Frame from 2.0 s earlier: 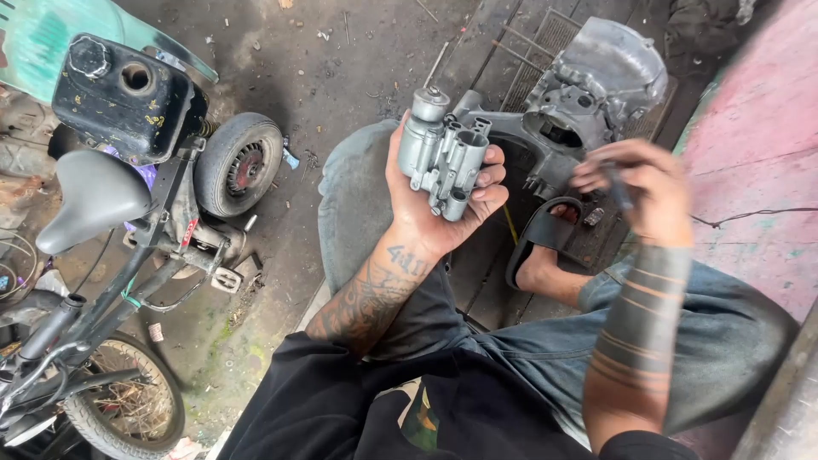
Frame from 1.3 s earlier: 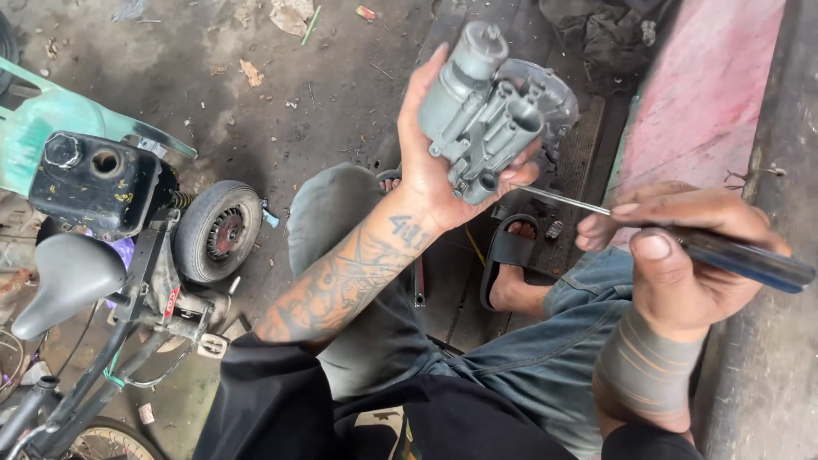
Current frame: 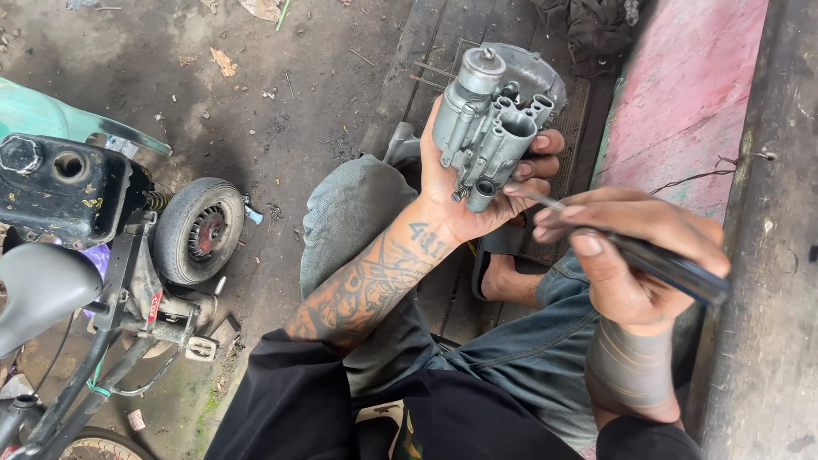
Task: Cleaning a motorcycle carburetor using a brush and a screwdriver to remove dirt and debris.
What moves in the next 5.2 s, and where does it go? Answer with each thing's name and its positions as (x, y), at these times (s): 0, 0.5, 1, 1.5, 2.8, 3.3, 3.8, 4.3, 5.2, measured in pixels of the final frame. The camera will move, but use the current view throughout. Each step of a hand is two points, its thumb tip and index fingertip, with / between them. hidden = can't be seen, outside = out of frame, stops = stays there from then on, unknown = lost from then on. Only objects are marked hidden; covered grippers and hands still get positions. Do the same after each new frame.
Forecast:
silver metal carburetor: (486, 128) (486, 129) (482, 127) (478, 123) (457, 119) (462, 120) (460, 119) (471, 124) (478, 136)
black-handled screwdriver: (611, 240) (616, 235) (601, 239) (589, 240) (555, 240) (559, 232) (559, 225) (584, 211) (567, 262)
left hand: (453, 89)/(537, 107) (454, 91)/(536, 109) (451, 91)/(534, 111) (444, 89)/(521, 128) (429, 90)/(502, 119) (433, 95)/(511, 127) (437, 101)/(504, 127) (452, 95)/(529, 93) (453, 121)/(533, 137)
right hand: (569, 233)/(578, 212) (577, 233)/(582, 211) (562, 239)/(568, 224) (552, 238)/(560, 227) (536, 241)/(535, 230) (555, 239)/(553, 223) (554, 234)/(541, 224) (584, 212)/(568, 207) (581, 293)/(556, 262)

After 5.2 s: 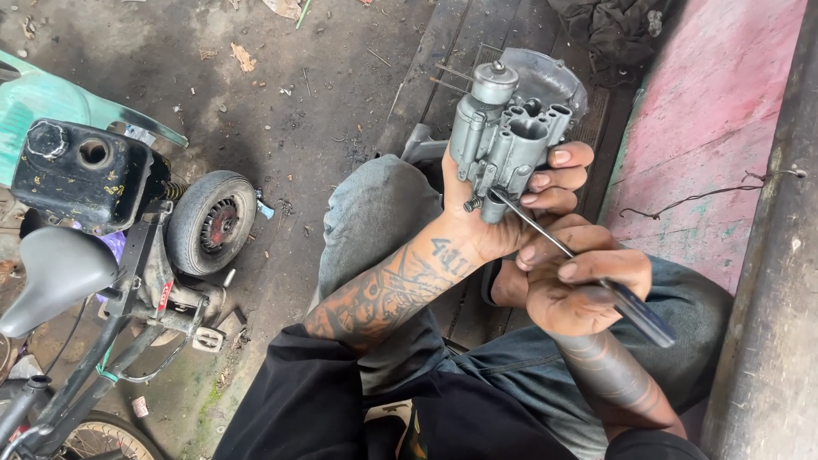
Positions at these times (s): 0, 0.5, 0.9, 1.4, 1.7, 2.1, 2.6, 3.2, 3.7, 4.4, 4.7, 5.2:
silver metal carburetor: (501, 138) (506, 143) (509, 143) (504, 139) (503, 138) (499, 133) (494, 132) (505, 130) (516, 148) (522, 149) (529, 152) (534, 154)
black-handled screwdriver: (588, 270) (611, 264) (600, 269) (584, 265) (590, 259) (557, 261) (579, 251) (690, 234) (609, 215) (684, 182) (638, 189) (669, 192)
left hand: (476, 122)/(557, 142) (488, 120)/(565, 139) (485, 122)/(560, 138) (472, 126)/(564, 124) (483, 126)/(561, 133) (473, 132)/(546, 150) (466, 113)/(545, 143) (450, 94)/(505, 90) (476, 93)/(536, 109) (493, 92)/(549, 116) (505, 95)/(556, 122) (509, 93)/(555, 128)
right hand: (602, 301)/(576, 269) (643, 288)/(600, 265) (620, 296)/(587, 270) (587, 284)/(568, 263) (601, 288)/(574, 261) (548, 281)/(542, 255) (574, 269)/(545, 248) (689, 259)/(677, 213) (568, 225)/(593, 205) (644, 181)/(671, 172) (599, 191)/(619, 174) (642, 192)/(654, 179)

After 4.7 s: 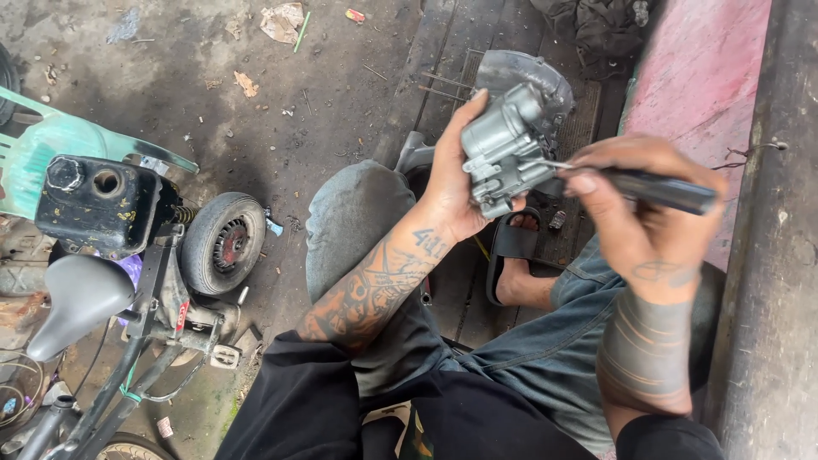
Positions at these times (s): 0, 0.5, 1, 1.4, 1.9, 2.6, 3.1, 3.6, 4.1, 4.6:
silver metal carburetor: (506, 148) (512, 150) (516, 150) (512, 150) (513, 152) (516, 192) (504, 189) (505, 213) (499, 200) (492, 210)
black-handled screwdriver: (607, 174) (637, 174) (650, 159) (701, 157) (650, 162) (695, 166) (678, 194) (684, 213) (675, 173) (671, 201)
left hand: (477, 96)/(530, 118) (481, 94)/(531, 124) (483, 99)/(525, 109) (478, 97)/(524, 115) (485, 98)/(531, 118) (502, 121)/(550, 149) (497, 111)/(554, 175) (496, 134)/(568, 184) (486, 126)/(505, 168) (485, 127)/(602, 148)
right hand: (572, 179)/(587, 161) (611, 176)/(622, 163) (633, 156)/(651, 145) (691, 148)/(719, 144) (633, 159)/(652, 151) (687, 161)/(696, 149) (679, 205)/(680, 185) (682, 227)/(676, 205) (657, 169)/(683, 158) (656, 203)/(664, 185)

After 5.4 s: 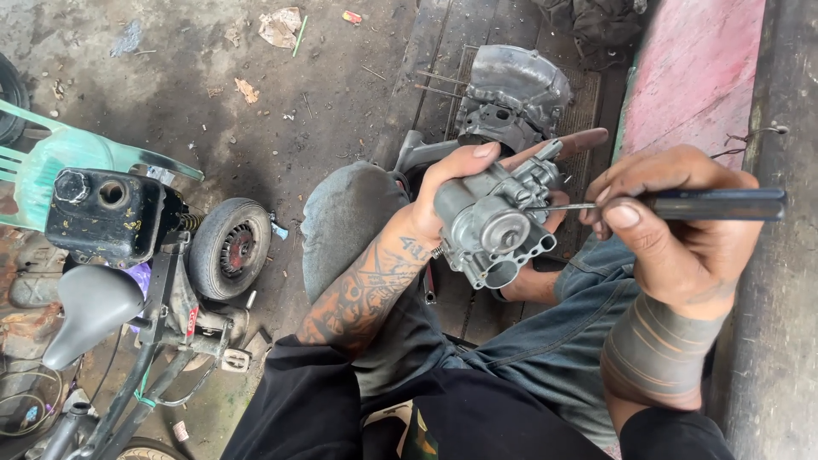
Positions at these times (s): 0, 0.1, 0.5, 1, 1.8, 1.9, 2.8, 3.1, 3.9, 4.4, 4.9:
silver metal carburetor: (496, 217) (501, 212) (493, 221) (497, 199) (463, 210) (470, 209) (460, 216) (462, 211) (457, 201) (454, 206) (463, 221)
black-handled screwdriver: (639, 204) (658, 194) (649, 183) (592, 232) (606, 204) (598, 219) (568, 155) (659, 163) (638, 154) (654, 211) (681, 187)
left hand: (486, 146)/(589, 140) (497, 140)/(589, 142) (479, 151)/(589, 142) (489, 134)/(570, 120) (445, 152)/(566, 109) (455, 155)/(568, 113) (445, 168)/(549, 135) (444, 163)/(558, 113) (433, 146)/(544, 92) (431, 155)/(557, 103) (446, 169)/(573, 122)
right hand: (610, 209)/(623, 193) (625, 194)/(640, 179) (629, 188)/(630, 174) (552, 227)/(568, 219) (578, 204)/(588, 192) (563, 221)/(569, 205) (554, 167)/(541, 166) (683, 158)/(656, 156) (606, 147)/(626, 137) (617, 224)/(639, 191) (679, 188)/(690, 165)

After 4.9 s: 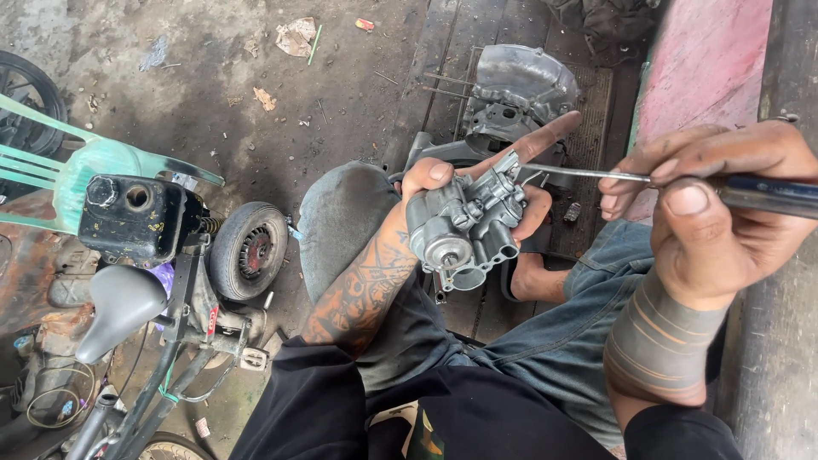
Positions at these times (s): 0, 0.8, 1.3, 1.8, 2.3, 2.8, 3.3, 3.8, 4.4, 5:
silver metal carburetor: (464, 222) (462, 229) (463, 216) (474, 220) (486, 137) (480, 137) (467, 139) (473, 141) stops
black-handled screwdriver: (684, 184) (721, 156) (699, 169) (730, 90) (556, 179) (604, 147) (585, 177) (577, 183) (584, 179) (589, 183)
left hand: (444, 170)/(576, 121) (445, 173)/(581, 141) (440, 155)/(575, 126) (451, 164)/(566, 116) (442, 99)/(491, 105) (442, 101)/(491, 107) (432, 106)/(492, 119) (440, 105)/(499, 121) stops
right hand: (682, 185)/(694, 161) (768, 167)/(753, 145) (702, 178)/(713, 147) (742, 80)/(743, 69) (536, 190)/(539, 173) (577, 144)/(598, 132) (567, 183)/(576, 168) (559, 192)/(565, 177) (561, 184)/(570, 166) (562, 193)/(573, 177)

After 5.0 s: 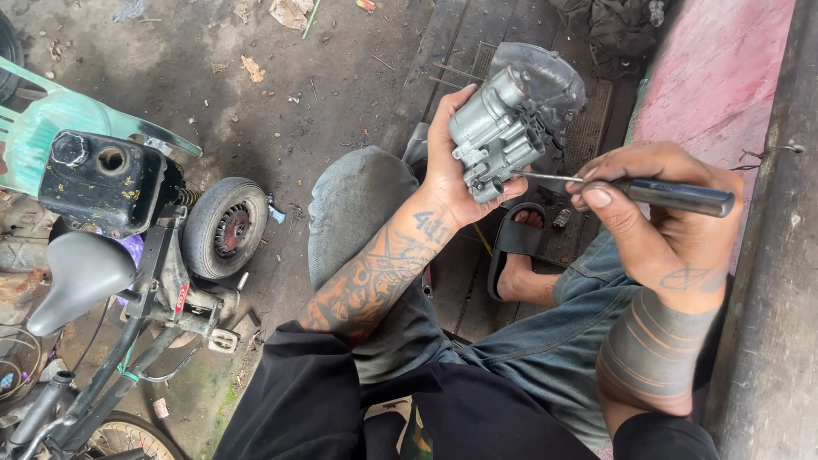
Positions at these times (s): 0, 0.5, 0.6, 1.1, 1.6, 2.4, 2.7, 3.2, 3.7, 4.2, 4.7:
black-handled screwdriver: (613, 185) (619, 193) (619, 193) (684, 175) (602, 185) (602, 187) (602, 185) (612, 183) (599, 190) (591, 202) (599, 191)
right hand: (584, 192)/(599, 177) (588, 200)/(603, 182) (588, 199)/(607, 184) (660, 170)/(686, 156) (575, 194)/(583, 178) (577, 198)/(589, 182) (582, 195)/(591, 179) (587, 192)/(597, 173) (577, 204)/(592, 184) (566, 211)/(580, 192) (571, 207)/(586, 183)

